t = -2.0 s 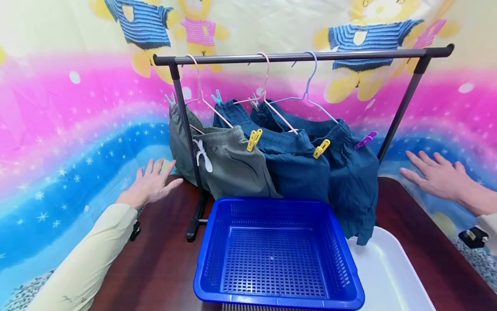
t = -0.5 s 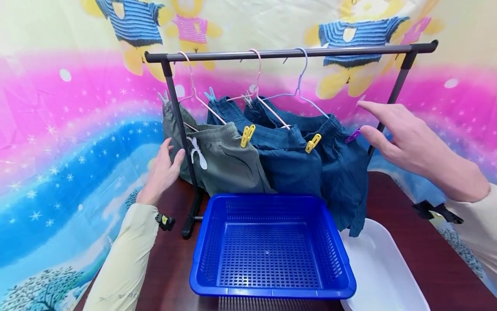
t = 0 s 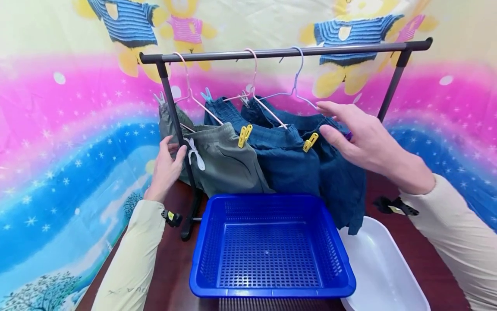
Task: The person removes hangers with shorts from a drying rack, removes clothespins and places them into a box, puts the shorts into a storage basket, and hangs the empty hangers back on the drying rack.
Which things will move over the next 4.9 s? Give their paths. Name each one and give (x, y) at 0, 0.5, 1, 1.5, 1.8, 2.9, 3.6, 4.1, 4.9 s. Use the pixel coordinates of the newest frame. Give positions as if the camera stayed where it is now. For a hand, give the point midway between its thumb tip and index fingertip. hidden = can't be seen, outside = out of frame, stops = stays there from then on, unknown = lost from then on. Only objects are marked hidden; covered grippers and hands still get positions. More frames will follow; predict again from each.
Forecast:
olive green shorts: (222, 161) (222, 161) (222, 161) (222, 161) (222, 162) (227, 155) (229, 154) (238, 152) (254, 157)
pink wire hanger: (189, 95) (189, 95) (189, 95) (189, 95) (190, 96) (191, 92) (191, 90) (199, 82) (223, 101)
yellow clothespin: (245, 136) (245, 136) (245, 136) (245, 136) (245, 136) (260, 115) (264, 109) (283, 106) (318, 119)
grey clothespin: (160, 99) (160, 99) (160, 99) (160, 99) (159, 100) (157, 112) (159, 115) (161, 104) (185, 116)
right hand: (322, 119) (279, 134) (254, 142) (247, 145) (245, 149) (265, 128) (267, 120) (284, 116) (322, 130)

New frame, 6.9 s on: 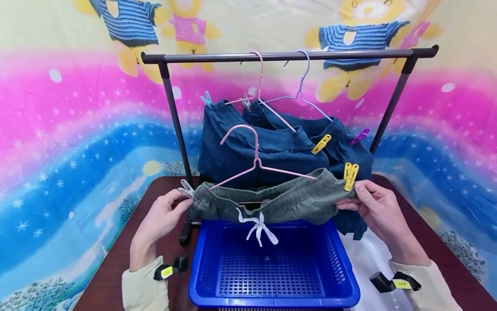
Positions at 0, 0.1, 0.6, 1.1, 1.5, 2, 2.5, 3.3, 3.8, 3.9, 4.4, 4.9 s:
olive green shorts: (268, 210) (268, 211) (271, 228) (270, 234) (272, 236) (272, 236) (271, 235) (270, 234) (269, 231) (269, 231) (266, 226) (266, 226)
pink wire hanger: (257, 165) (257, 167) (258, 188) (256, 190) (258, 189) (260, 186) (259, 186) (257, 186) (257, 183) (256, 183) (255, 179) (255, 179)
yellow clothespin: (350, 176) (350, 178) (345, 207) (345, 214) (344, 215) (342, 216) (340, 213) (343, 216) (351, 211) (351, 211) (367, 206) (362, 214)
grey clothespin: (187, 189) (186, 189) (187, 201) (186, 206) (189, 206) (189, 202) (188, 200) (185, 198) (185, 197) (184, 197) (182, 195) (180, 195)
left hand: (193, 202) (192, 204) (192, 215) (190, 221) (192, 221) (190, 218) (189, 216) (187, 214) (186, 212) (186, 212) (183, 207) (182, 208)
right hand: (354, 187) (354, 189) (347, 218) (349, 228) (350, 230) (346, 216) (345, 217) (351, 219) (360, 210) (362, 210) (378, 208) (369, 218)

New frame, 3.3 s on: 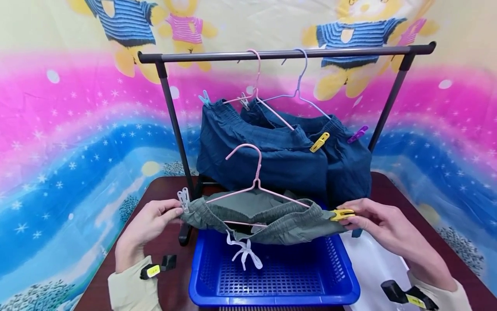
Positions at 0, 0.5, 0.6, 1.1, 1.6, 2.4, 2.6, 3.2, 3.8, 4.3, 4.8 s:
pink wire hanger: (256, 185) (255, 183) (255, 182) (254, 178) stops
yellow clothespin: (342, 214) (350, 208) (350, 209) (366, 203) (361, 212) (359, 237) (358, 238) (359, 254) (358, 262) (356, 273) (356, 273)
right hand: (350, 217) (359, 208) (361, 208) (377, 205) (368, 216) (360, 246) (360, 247) (363, 258) (362, 248) (346, 224) (309, 207)

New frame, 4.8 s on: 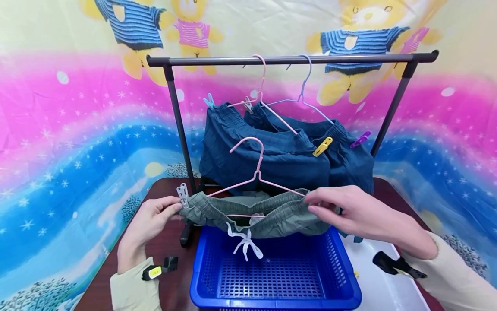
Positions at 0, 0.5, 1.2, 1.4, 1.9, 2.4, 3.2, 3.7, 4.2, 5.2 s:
olive green shorts: (266, 227) (265, 227) (265, 227) (264, 227) (260, 230) (285, 212) (284, 211) (284, 211) (281, 211) (279, 211)
pink wire hanger: (257, 177) (258, 176) (261, 170) (260, 173) (261, 176) (264, 178) (264, 179) (264, 180) (264, 179) (266, 183)
right hand: (311, 210) (267, 204) (221, 190) (214, 190) (197, 190) (187, 193) (187, 198) (185, 196) (184, 196) (195, 206)

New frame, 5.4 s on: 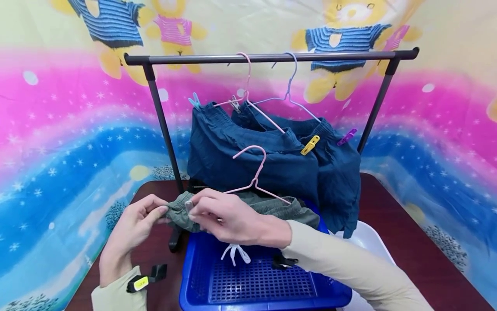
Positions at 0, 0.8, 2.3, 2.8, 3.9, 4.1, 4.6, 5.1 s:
olive green shorts: (264, 207) (252, 230) stops
grey clothespin: (189, 206) (269, 205) (344, 239) (361, 251) (364, 268) stops
right hand: (194, 220) (274, 217) (345, 240) (355, 251) (357, 254) (356, 247) (347, 232) (336, 223)

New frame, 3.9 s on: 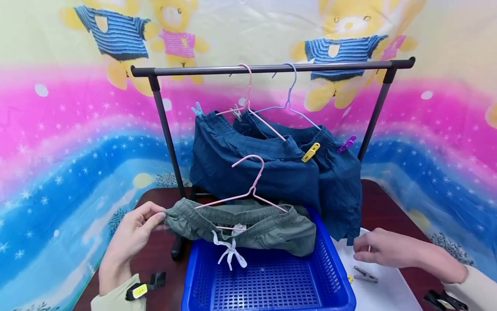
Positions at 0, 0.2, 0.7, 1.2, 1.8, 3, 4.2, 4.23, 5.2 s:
olive green shorts: (252, 236) (251, 236) (250, 236) (250, 236) (250, 237) (253, 241) (261, 249) (261, 249) (262, 254)
pink wire hanger: (252, 192) (252, 192) (252, 192) (252, 193) (252, 192) (250, 192) (245, 195) (245, 195) (228, 212)
left hand: (169, 215) (169, 215) (166, 214) (164, 214) (162, 213) (163, 215) (191, 218) (191, 218) (209, 224)
right hand: (358, 261) (358, 253) (348, 238) (337, 229) (326, 226) (324, 226) (332, 227) (332, 228) (321, 234)

